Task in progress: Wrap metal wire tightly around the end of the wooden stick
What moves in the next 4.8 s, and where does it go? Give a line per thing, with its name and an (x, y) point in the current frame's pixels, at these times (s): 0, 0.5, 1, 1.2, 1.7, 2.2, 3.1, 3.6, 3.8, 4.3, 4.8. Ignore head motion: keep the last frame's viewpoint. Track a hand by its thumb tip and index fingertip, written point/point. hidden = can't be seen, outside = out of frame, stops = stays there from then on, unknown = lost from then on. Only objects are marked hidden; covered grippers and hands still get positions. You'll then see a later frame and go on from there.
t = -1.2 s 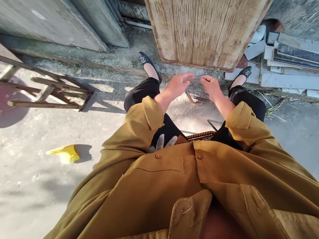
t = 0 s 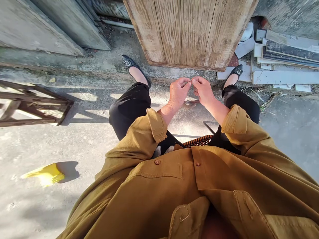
thin metal wire: (191, 81) (190, 80) (188, 82) (188, 82) (187, 85) (187, 86) (185, 86) (183, 86) (183, 86) (184, 87) (184, 89)
left hand: (191, 83)/(190, 84) (191, 80)/(187, 84) (191, 76)/(181, 81) (192, 76)/(183, 82) (187, 85)/(186, 75) (185, 85)/(186, 85) (184, 88)/(182, 89) (182, 89)/(178, 90) (180, 87)/(176, 88) (182, 91)/(179, 91) (181, 88)/(178, 89)
right hand: (186, 76)/(192, 82) (188, 72)/(190, 78) (180, 78)/(183, 83) (180, 78)/(185, 85) (181, 83)/(185, 88) (181, 86)/(186, 90) (181, 87)/(186, 89) (180, 87)/(186, 88) (181, 85)/(185, 86) (183, 87)/(185, 88) (181, 92)/(188, 90)

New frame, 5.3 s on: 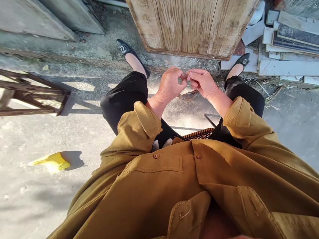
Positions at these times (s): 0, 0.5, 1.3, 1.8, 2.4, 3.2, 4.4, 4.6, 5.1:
right hand: (180, 69)/(187, 76) (184, 76)/(188, 83) (182, 76)/(187, 80) (180, 76)/(187, 78) (180, 76)/(187, 79) (182, 77)/(187, 79) stops

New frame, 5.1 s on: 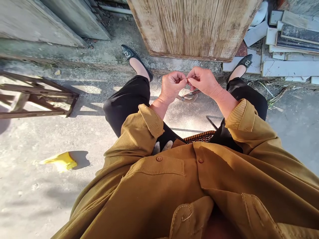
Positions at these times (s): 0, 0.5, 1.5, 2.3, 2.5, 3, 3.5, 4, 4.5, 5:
left hand: (190, 79)/(182, 81) (191, 81)/(184, 82) (194, 82)/(189, 83) (192, 78)/(186, 82) (190, 77)/(186, 83) (188, 79)/(186, 81) (191, 76)/(188, 82) (191, 77)/(185, 81) (189, 77)/(187, 82) (188, 80)/(186, 85)

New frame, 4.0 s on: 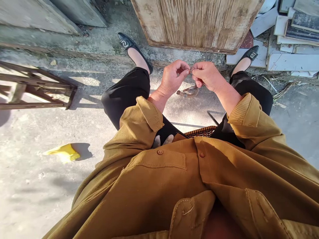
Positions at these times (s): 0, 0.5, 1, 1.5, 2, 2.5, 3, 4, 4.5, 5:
left hand: (192, 69)/(187, 73) (191, 70)/(188, 75) (190, 72)/(187, 78) (197, 75)/(186, 78) (191, 73)/(183, 77) (188, 75)/(183, 78) (189, 75)/(186, 80) (188, 79)/(189, 84) (191, 76)/(192, 84) (186, 77)/(191, 78)
right hand: (187, 74)/(194, 72) (184, 67)/(193, 71) (186, 72)/(193, 74) (187, 75)/(193, 76) (190, 74)/(190, 75) (190, 74)/(189, 79) (191, 75)/(190, 80) (193, 79)/(191, 84) (192, 79)/(190, 84) (194, 74)/(191, 78)

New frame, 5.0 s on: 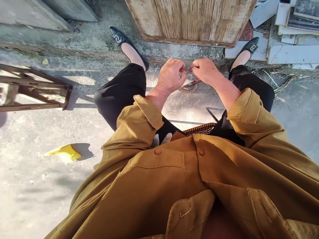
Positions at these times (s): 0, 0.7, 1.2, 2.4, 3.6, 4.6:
thin metal wire: (188, 71) (190, 72) (191, 77) (189, 75) (186, 79) (186, 73)
left hand: (183, 73)/(188, 74) (185, 74)/(186, 79) (186, 80)/(182, 83) (183, 80)/(183, 83) (181, 80)/(181, 85) (185, 81)/(183, 84)
right hand: (191, 69)/(188, 74) (190, 73)/(190, 78) (191, 78)/(190, 82) (190, 74)/(187, 80) (186, 85)/(186, 84) (189, 75)/(184, 79)

